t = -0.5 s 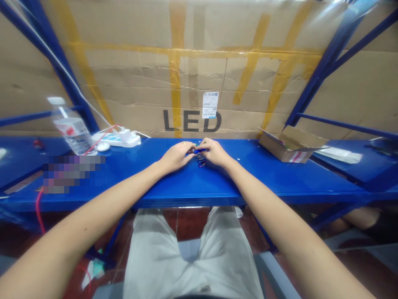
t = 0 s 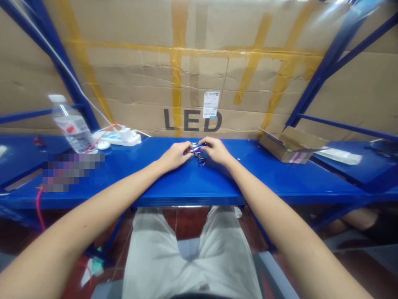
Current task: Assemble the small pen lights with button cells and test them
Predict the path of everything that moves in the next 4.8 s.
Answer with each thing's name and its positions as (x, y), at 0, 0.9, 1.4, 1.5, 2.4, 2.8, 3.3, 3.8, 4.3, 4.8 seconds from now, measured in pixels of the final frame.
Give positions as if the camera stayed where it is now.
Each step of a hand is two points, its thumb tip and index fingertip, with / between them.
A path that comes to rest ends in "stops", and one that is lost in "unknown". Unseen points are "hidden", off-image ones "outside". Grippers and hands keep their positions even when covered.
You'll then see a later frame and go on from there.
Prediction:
left hand: (193, 154)/(192, 153) (193, 153)/(193, 151) (193, 152)/(194, 152) (194, 152)/(194, 153) (195, 151)/(196, 151) (189, 147)/(190, 148) (184, 156)/(187, 158) (180, 158)/(183, 161) (188, 149)/(189, 148) (194, 154)/(198, 151)
right hand: (201, 148)/(198, 146) (202, 147)/(202, 146) (200, 152)/(198, 149) (200, 152)/(197, 150) (201, 152)/(199, 149) (202, 154)/(201, 149) (199, 153)/(198, 147) (194, 162)/(191, 159) (197, 158)/(192, 156) (199, 156)/(193, 154)

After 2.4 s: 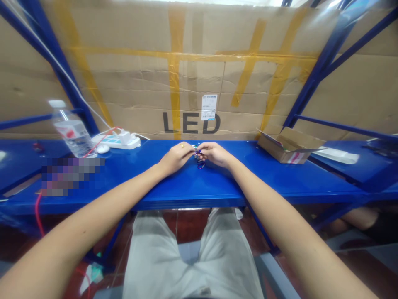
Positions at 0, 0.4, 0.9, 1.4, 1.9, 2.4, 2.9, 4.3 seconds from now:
purple metallic pen light: hidden hidden hidden (186, 153) (184, 151) (193, 154) (194, 154) hidden
left hand: (194, 153)/(196, 153) (188, 149)/(189, 151) (183, 158)/(186, 160) (180, 161)/(183, 163) (187, 151)/(188, 150) (193, 156)/(197, 154) (193, 159)/(196, 158) (182, 161)/(184, 163)
right hand: (200, 154)/(198, 151) (201, 156)/(200, 151) (198, 155)/(197, 149) (193, 164)/(191, 161) (196, 160)/(191, 158) (198, 158)/(192, 156) (199, 157)/(193, 156) (195, 163)/(191, 161)

